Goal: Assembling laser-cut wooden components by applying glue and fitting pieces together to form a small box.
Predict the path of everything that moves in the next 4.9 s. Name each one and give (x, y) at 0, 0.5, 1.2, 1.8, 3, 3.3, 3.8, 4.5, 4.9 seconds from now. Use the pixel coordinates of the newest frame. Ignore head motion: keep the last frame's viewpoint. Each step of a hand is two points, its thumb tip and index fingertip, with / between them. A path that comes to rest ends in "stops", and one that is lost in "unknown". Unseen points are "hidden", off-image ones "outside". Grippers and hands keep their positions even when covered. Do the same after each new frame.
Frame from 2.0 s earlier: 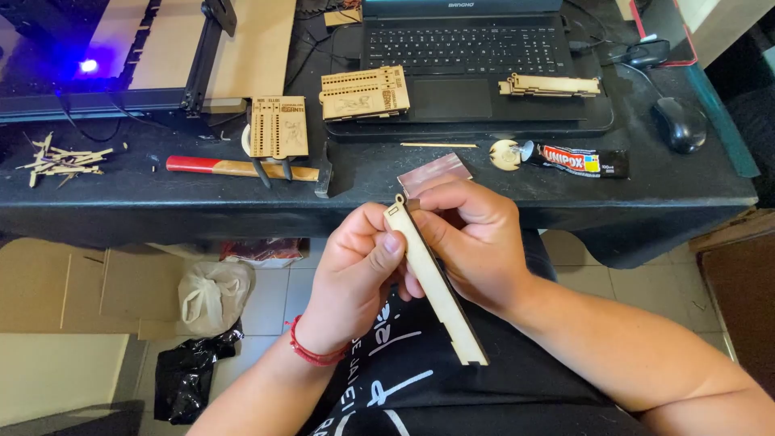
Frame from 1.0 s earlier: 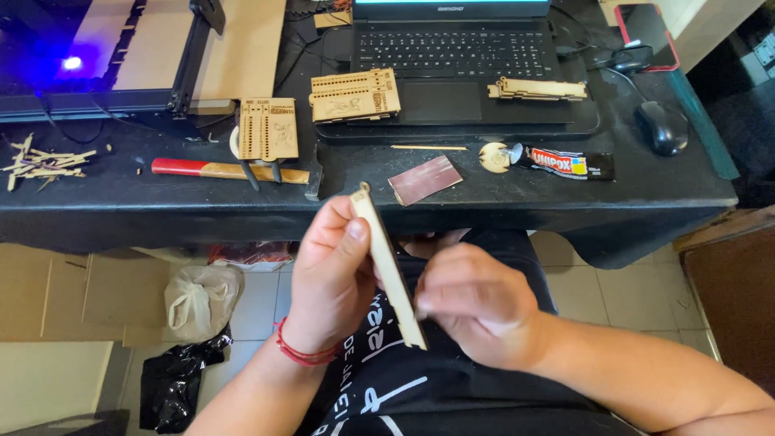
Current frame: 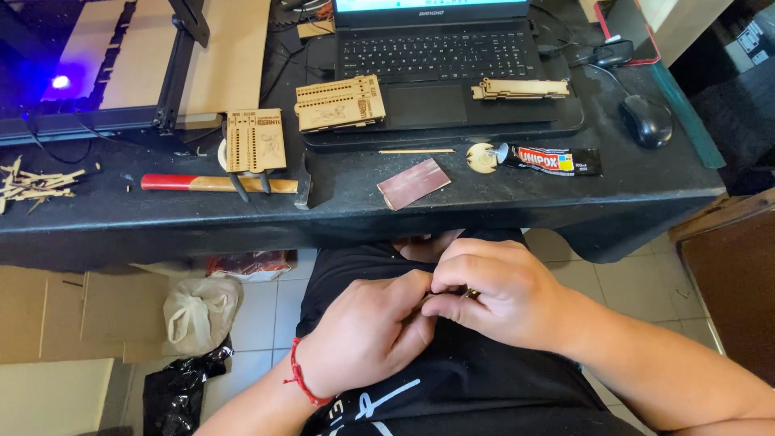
narrow wooden strip with loop: (431, 297) (422, 293) (434, 305) (395, 273) (381, 246) (356, 178) (322, 161) (376, 218) (404, 256)
yellow utility knife: (470, 292) (500, 272) (504, 276) (462, 253) hidden hidden (380, 211) (434, 215) (455, 249)
left hand: (432, 310)/(427, 306) (414, 315)/(388, 312) (409, 326)/(425, 336) (401, 281)/(406, 292) (386, 242)/(377, 268) (355, 173)/(348, 200) (322, 165)/(330, 165) (377, 221)/(393, 211) (403, 226)/(404, 209)
right hand: (424, 309)/(439, 290) (456, 281)/(477, 274) (456, 305)/(471, 303) (415, 254)/(425, 256) (397, 248)/(412, 266) (374, 189)/(384, 197) (337, 160)/(330, 167) (399, 211)/(391, 210) (423, 222)/(416, 227)

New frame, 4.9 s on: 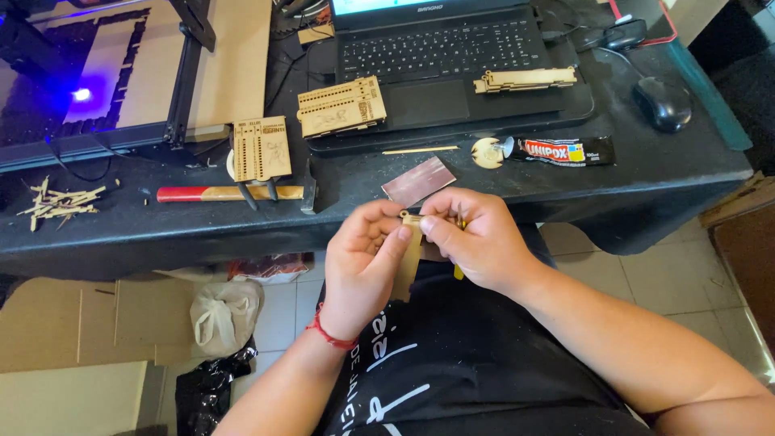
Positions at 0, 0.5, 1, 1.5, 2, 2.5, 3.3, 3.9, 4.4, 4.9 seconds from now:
narrow wooden strip with loop: (408, 257) (413, 223) (409, 234) (420, 235) (521, 203) (427, 225) (476, 236) (574, 50) (538, 62) (538, 62)
yellow utility knife: (460, 248) (458, 245) (451, 255) (472, 244) (565, 224) (480, 248) (536, 247) (639, 116) (661, 120) hidden
engraved wooden panel with holes: (262, 149) (262, 149) (262, 149) (262, 149) (262, 149) (262, 149) (262, 149) (262, 149) (262, 149) (275, 131)
left hand: (406, 227)/(405, 210) (415, 221)/(408, 215) (406, 237)/(404, 233) (332, 226)/(330, 221) (49, 213)/(58, 203) (232, 271)/(252, 280) (442, 290)/(436, 278) (327, 236)/(304, 275) (254, 179)/(229, 157) (303, 152)/(268, 113)
right hand: (426, 222)/(419, 227) (421, 232)/(418, 226) (419, 236)/(414, 237) (448, 216)/(448, 204) (551, 200)/(559, 194) (469, 194)/(472, 190) (521, 198)/(528, 205) (626, 53)/(621, 53) (599, 50)/(619, 55) (557, 132)/(552, 139)

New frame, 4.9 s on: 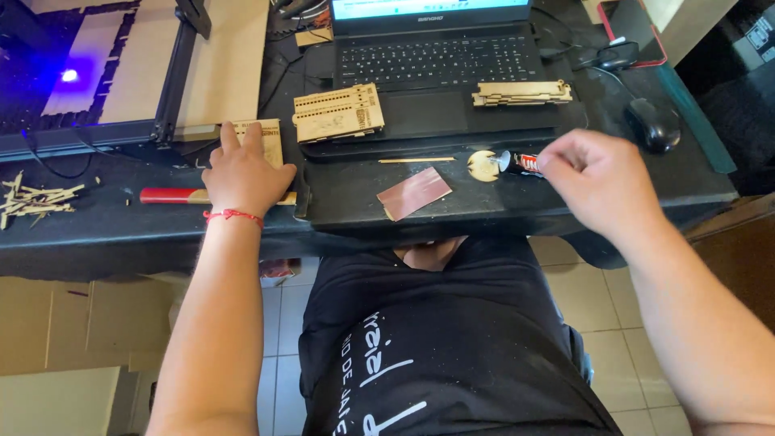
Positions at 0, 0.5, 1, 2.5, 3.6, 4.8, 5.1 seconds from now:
engraved wooden panel with holes: (262, 143) (236, 150) (335, 181) (280, 210) (393, 178) (410, 194) (408, 192)
piece of reddish sandpaper: (413, 193) (413, 193) (414, 193) (684, 63) (670, 95) stops
left hand: (290, 166)/(256, 124) (258, 175)/(228, 127) (355, 227)/(337, 160) (303, 261)/(275, 188) (394, 243)/(376, 155) (398, 176)/(396, 182) (399, 173)/(399, 180)
right hand: (543, 158)/(538, 165) (530, 221)/(521, 215) (437, 221)/(428, 203) (695, 106)/(712, 96) (422, 173)/(426, 182) (441, 189)/(437, 199) (444, 187)/(438, 195)

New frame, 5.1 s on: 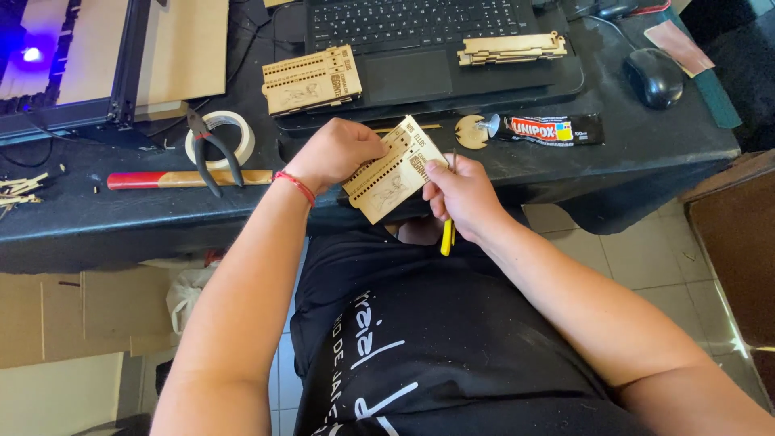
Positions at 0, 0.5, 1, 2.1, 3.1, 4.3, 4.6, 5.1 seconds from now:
yellow utility knife: (449, 226) (450, 226) (450, 226) (449, 226) (450, 225) (448, 225) (447, 224) (439, 240)
left hand: (382, 149)/(382, 157) (382, 144)/(389, 153) (393, 136)/(396, 143) (394, 133)/(399, 143) (389, 136)/(392, 142) (351, 183)/(361, 174) (345, 172)/(357, 155) (323, 199)/(324, 174)
right hand: (430, 163)/(424, 172) (432, 161)/(427, 165) (430, 163)/(425, 171) (430, 164)/(424, 169) (434, 161)/(430, 162) (438, 158)/(432, 159) (436, 161)/(431, 156) (421, 183)/(409, 174)

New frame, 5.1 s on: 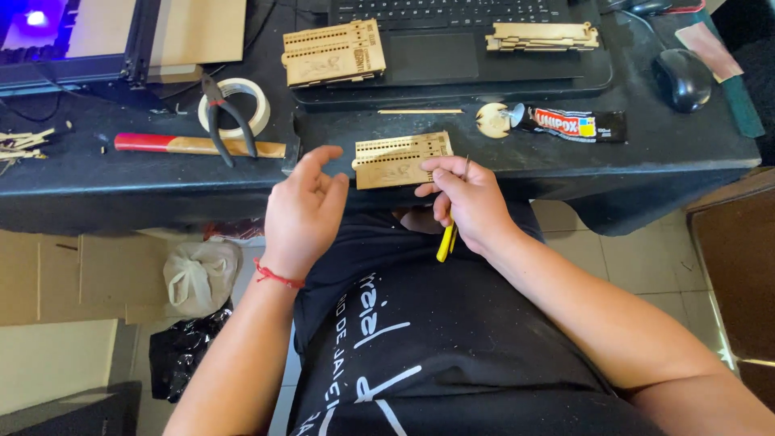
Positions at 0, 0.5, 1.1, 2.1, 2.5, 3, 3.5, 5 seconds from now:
yellow utility knife: (449, 233) (452, 202) (536, 189) (477, 212) (485, 216) (441, 157) (515, 155) (514, 152)
engraved wooden panel with holes: (403, 160) (403, 132) (485, 100) (412, 159) (398, 126) (374, 156) (373, 147) (374, 146)
left hand: (337, 181)/(339, 155) (338, 191)/(341, 177) (371, 161)/(371, 163) (390, 128)/(404, 126) (362, 134)/(362, 125) (351, 183)/(351, 179) stops
right hand: (437, 172)/(424, 163) (448, 138)/(438, 128) (556, 120)/(541, 106) (458, 167)/(444, 167) (451, 167)/(446, 123) (458, 155)/(445, 157) (421, 162)/(417, 157) (422, 165)/(421, 165)

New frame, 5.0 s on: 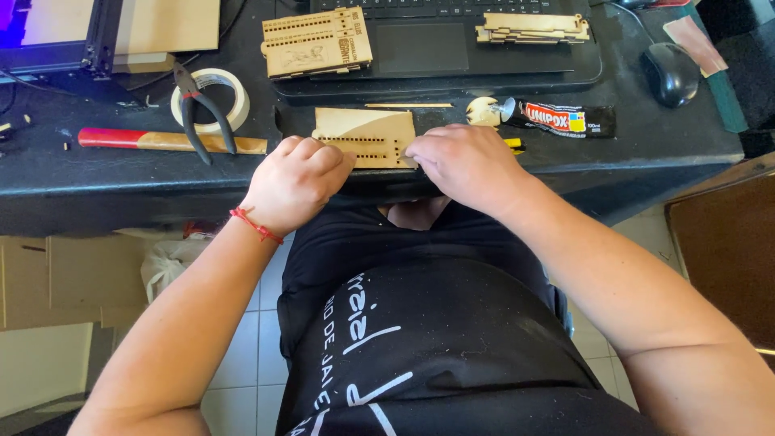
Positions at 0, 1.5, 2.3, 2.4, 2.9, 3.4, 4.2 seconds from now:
yellow utility knife: (511, 144) (490, 138) (504, 183) (503, 186) (452, 172) (500, 156) (580, 128)
engraved wooden panel with holes: (364, 138) (361, 136) (363, 132) (362, 131) (368, 125) (415, 114) (507, 76)
left hand: (341, 172)/(343, 168) (344, 173)/(341, 166) (340, 163)/(341, 161) (340, 163)/(343, 161) (343, 150)/(346, 148) (369, 117)/(365, 92) (391, 168)/(383, 164)
right hand: (415, 158)/(414, 158) (400, 148)/(409, 164) (417, 188)/(396, 148) (421, 190)/(399, 150) (432, 175)/(421, 121) (459, 114)/(480, 138) (551, 109)/(556, 118)

